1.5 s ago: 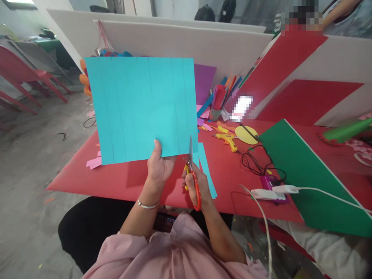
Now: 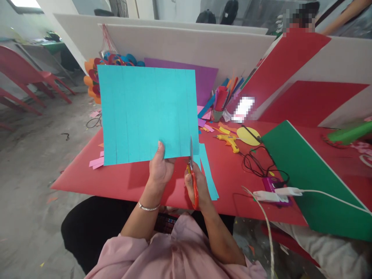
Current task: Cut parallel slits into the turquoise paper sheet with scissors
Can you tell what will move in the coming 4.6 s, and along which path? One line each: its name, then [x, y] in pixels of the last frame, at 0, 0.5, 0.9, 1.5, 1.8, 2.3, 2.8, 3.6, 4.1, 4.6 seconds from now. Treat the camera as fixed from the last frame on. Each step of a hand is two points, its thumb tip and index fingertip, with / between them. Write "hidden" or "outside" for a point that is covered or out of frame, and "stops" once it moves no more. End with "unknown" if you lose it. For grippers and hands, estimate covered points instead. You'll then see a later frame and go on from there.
turquoise paper sheet: [150, 115] [150, 116] [151, 117] [149, 117] [150, 118] [151, 121] [151, 122] [150, 125] [153, 126] [153, 126]
red and yellow handled scissors: [192, 169] [191, 169] [191, 169] [191, 169] [191, 169] [192, 166] [192, 166] [191, 163] stops
left hand: [160, 139]/[167, 133] [160, 140]/[168, 135] [160, 140]/[168, 136] [160, 140]/[167, 136] [159, 141]/[168, 138] [162, 145]/[169, 140] [163, 145]/[171, 141] [162, 145]/[167, 141] [166, 148]/[169, 142] [166, 148]/[168, 143]
right hand: [184, 172]/[182, 163] [185, 172]/[181, 163] [185, 172]/[181, 164] [184, 172]/[183, 175] [184, 171]/[183, 175] [184, 171]/[182, 168] [184, 169]/[184, 172] [185, 169]/[187, 152] [184, 166]/[184, 156] [184, 164]/[183, 164]

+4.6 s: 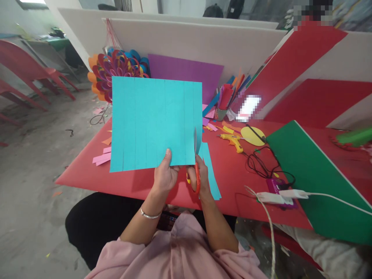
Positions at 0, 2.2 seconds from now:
turquoise paper sheet: [157, 124] [176, 129]
red and yellow handled scissors: [196, 161] [209, 163]
left hand: [170, 147]/[172, 142] [154, 116]/[157, 107]
right hand: [187, 163]/[186, 163] [196, 165]/[197, 163]

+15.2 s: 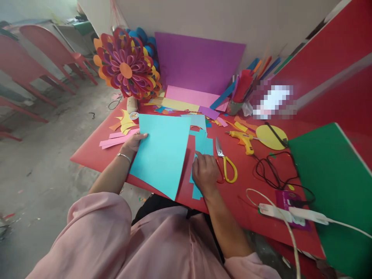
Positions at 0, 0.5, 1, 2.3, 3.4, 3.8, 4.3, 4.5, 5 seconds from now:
turquoise paper sheet: [162, 152] [176, 145] [169, 138] [164, 162] [176, 146] [167, 130] [168, 131] [168, 132] [170, 134]
left hand: [149, 135]/[151, 131] [157, 137]/[159, 135] [148, 139]/[156, 132] [150, 147]/[154, 143] [152, 149]/[158, 146] [150, 142]/[153, 140] [151, 142]/[155, 139] stops
right hand: [197, 159]/[195, 152] [203, 159]/[203, 153] [199, 162]/[200, 156] [187, 174]/[186, 169] [193, 162]/[196, 159] [192, 168]/[194, 161] [212, 163]/[211, 157] [221, 164]/[222, 157] [221, 169]/[229, 159]

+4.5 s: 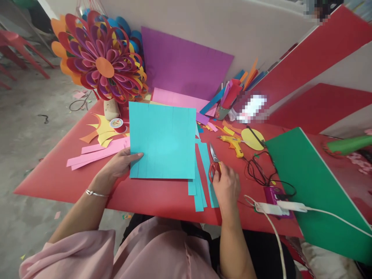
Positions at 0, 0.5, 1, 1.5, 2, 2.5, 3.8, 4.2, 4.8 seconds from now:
turquoise paper sheet: [163, 141] [166, 143] [166, 144] [166, 148] [164, 149] [156, 147] [157, 146] [158, 144] [165, 145]
red and yellow handled scissors: [216, 162] [216, 162] [219, 161] [203, 166] hidden hidden [219, 157] [217, 163] [204, 166]
right hand: [218, 170]/[219, 162] [217, 173]/[223, 163] [208, 161]/[215, 157] [195, 168]/[204, 162] unknown

